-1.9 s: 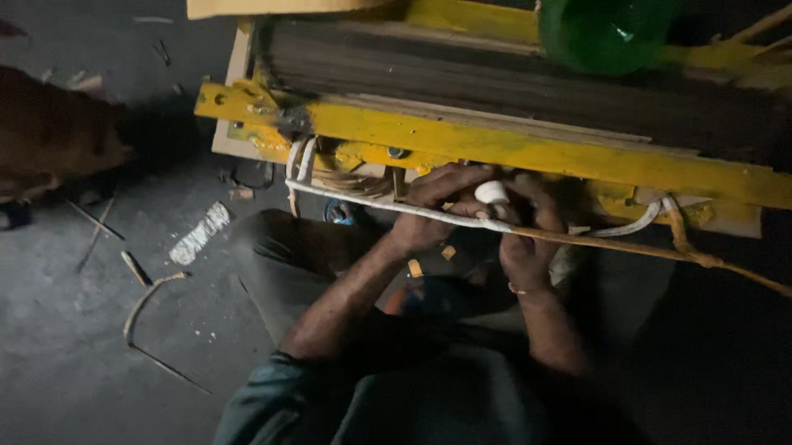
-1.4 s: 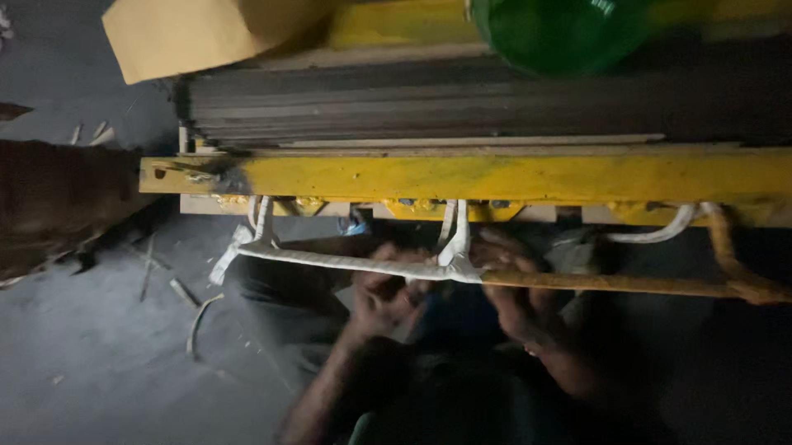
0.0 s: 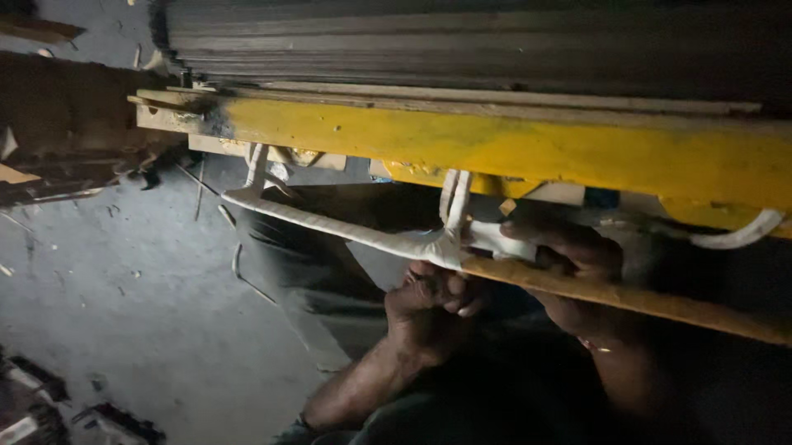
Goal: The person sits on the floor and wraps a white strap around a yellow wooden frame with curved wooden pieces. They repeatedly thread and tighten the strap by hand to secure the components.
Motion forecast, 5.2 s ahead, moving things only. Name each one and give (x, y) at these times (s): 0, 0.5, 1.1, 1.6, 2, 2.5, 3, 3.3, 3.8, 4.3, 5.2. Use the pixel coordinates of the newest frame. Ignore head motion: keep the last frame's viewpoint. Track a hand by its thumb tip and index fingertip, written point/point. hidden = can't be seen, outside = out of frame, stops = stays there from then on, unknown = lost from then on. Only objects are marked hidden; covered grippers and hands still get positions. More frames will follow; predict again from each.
roll of white cloth tape: (501, 240) (458, 235) (432, 221) (420, 257) (437, 264) (445, 250) (453, 236) (432, 189) hidden hidden hidden
left hand: (448, 287)/(458, 265) (410, 241)/(398, 202) (370, 227)/(360, 183) (405, 261)/(413, 239) (394, 204)/(376, 172) (432, 237)/(413, 217) (426, 304)/(395, 271) (397, 256)/(383, 197) (409, 236)/(422, 195) (407, 253)/(428, 207) (410, 258)/(444, 248)
right hand: (498, 255)/(503, 219) (454, 249)/(487, 211) (446, 244)/(445, 192) (407, 272)/(429, 238) (450, 307)/(444, 268) (477, 272)/(483, 233) (458, 251)/(469, 204) (457, 224)/(471, 182) (454, 218)/(453, 185) (409, 303)/(419, 253) (459, 264)/(453, 224)

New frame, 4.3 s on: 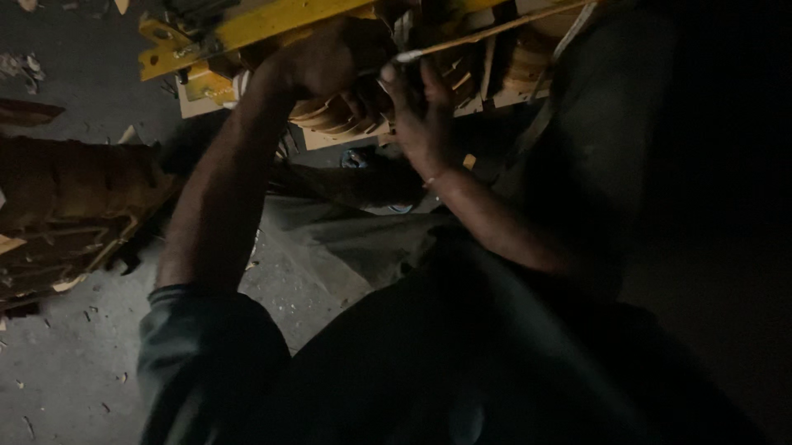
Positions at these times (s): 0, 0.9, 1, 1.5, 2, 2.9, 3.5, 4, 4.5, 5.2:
left hand: (377, 58)/(382, 19) (382, 76)/(400, 37) (392, 73)/(399, 33) (389, 16)/outside (371, 46)/(377, 30) (384, 90)/(412, 41) (406, 94)/(413, 66) (403, 84)/(387, 57) unknown
right hand: (387, 76)/(386, 61) (417, 66)/(408, 61) (415, 53)/(425, 24) (425, 51)/(421, 15) (412, 60)/(436, 20) (391, 111)/(390, 93) (418, 88)/(427, 87) (413, 92)/(418, 90) (426, 85)/(425, 81) (438, 94)/(432, 85)

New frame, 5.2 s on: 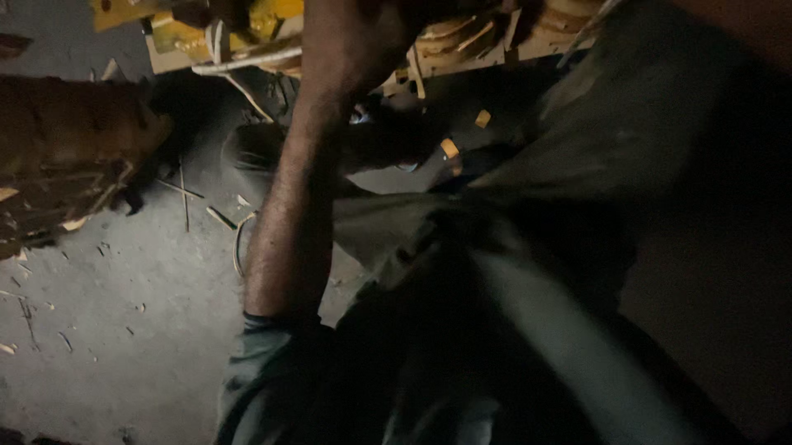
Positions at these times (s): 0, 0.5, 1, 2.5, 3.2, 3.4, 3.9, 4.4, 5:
roll of white cloth tape: hidden hidden (452, 47) hidden (466, 28) (462, 73) hidden hidden (485, 56)
left hand: outside outside outside outside outside (476, 109)/(427, 70) (465, 88)/(442, 87) outside (512, 109)/(457, 61)
right hand: (480, 103)/(471, 86) (501, 33)/(459, 20) (470, 27)/(445, 20) (498, 2)/(464, 9) (491, 3)/outside (481, 39)/(451, 43) (514, 34)/(473, 42) outside/(493, 0) (516, 36)/(476, 19)

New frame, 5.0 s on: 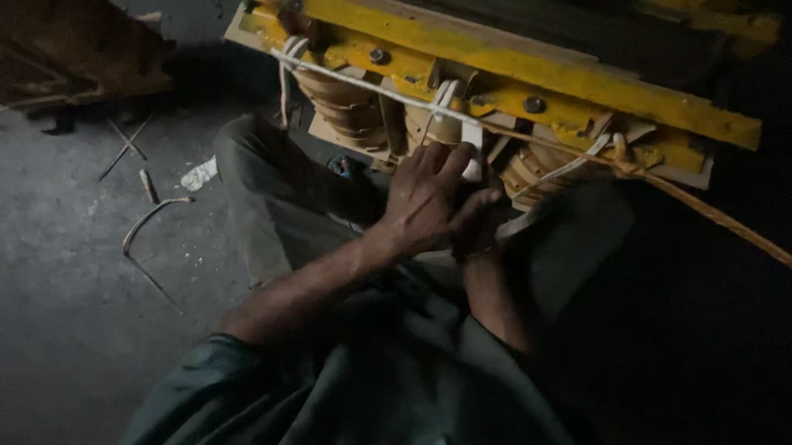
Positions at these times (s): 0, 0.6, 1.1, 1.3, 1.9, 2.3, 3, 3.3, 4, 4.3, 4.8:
roll of white cloth tape: (471, 166) hidden hidden hidden (552, 111) (539, 100) (511, 157) (527, 181) (531, 175) (532, 172) (535, 167)
left hand: (485, 199)/(469, 153) (501, 123)/(487, 108) (514, 119)/(520, 102) (520, 109)/(527, 95) (474, 145)/(486, 157) (513, 109)/(533, 113) (520, 174)/(542, 152) (520, 195)/(542, 185) (545, 117)/(569, 117) (546, 120)/(570, 117) (526, 190)/(558, 169)
right hand: (486, 170)/(466, 146) (490, 159)/(493, 131) (465, 146)/(504, 137) (468, 127)/(484, 119) (564, 106)/(560, 104) (512, 100)/(526, 102) (497, 153)/(525, 122) (510, 169)/(523, 142) (545, 77)/(564, 96) (556, 70)/(568, 121) (519, 167)/(551, 135)

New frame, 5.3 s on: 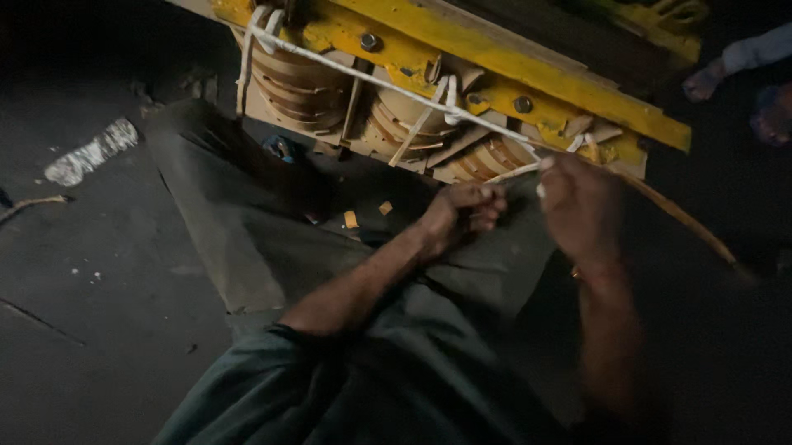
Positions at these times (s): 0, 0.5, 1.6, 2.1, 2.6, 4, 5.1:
roll of white cloth tape: (542, 183) (523, 129) (545, 195) (549, 150) (531, 139) (536, 149) (549, 202)
left hand: (487, 194)/(498, 200) (528, 130)/(548, 127) (513, 204)/(524, 205) (515, 138)/(539, 142) (530, 147)/(543, 147) (542, 153)/(559, 158) (524, 224)/(525, 220)
right hand: (559, 167)/(545, 157) (535, 101)/(551, 127) (539, 179)/(540, 156) (561, 95)/(567, 130) (516, 119)/(533, 130) (536, 149)/(542, 146) (554, 209)/(565, 176)

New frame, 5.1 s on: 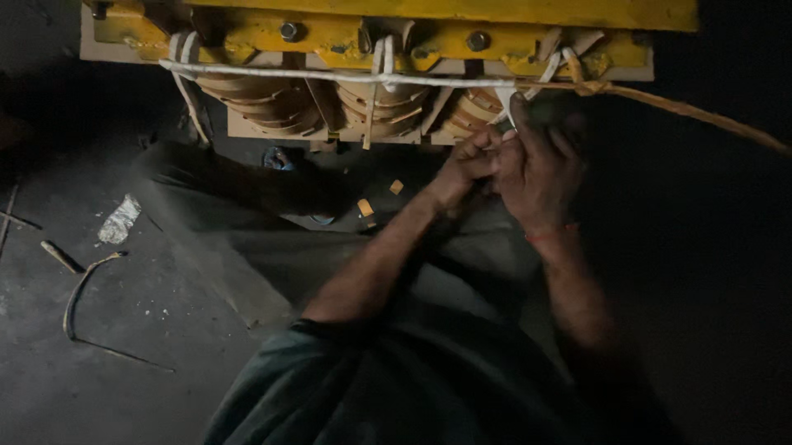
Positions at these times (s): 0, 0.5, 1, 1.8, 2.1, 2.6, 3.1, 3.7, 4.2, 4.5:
roll of white cloth tape: (509, 129) (544, 80) (545, 94) (546, 116) (546, 93) (541, 104) (535, 116) (552, 96) (528, 112) (516, 119)
left hand: (502, 159)/(504, 153) (498, 103)/(520, 97) (511, 91)/(523, 80) (523, 184)/(539, 175) (504, 128)/(523, 123) (518, 105)/(536, 98) (515, 146)/(531, 119) (486, 126)/(505, 130) (509, 116)/(527, 103) (503, 127)/(519, 100)
right hand: (516, 134)/(518, 93) (564, 31)/(565, 74) (499, 65)/(515, 78) (551, 151)/(549, 131) (565, 49)/(573, 78) (519, 79)/(527, 104) (518, 124)/(540, 97) (556, 89)/(564, 114) (502, 85)/(511, 110) (554, 59)/(538, 63)

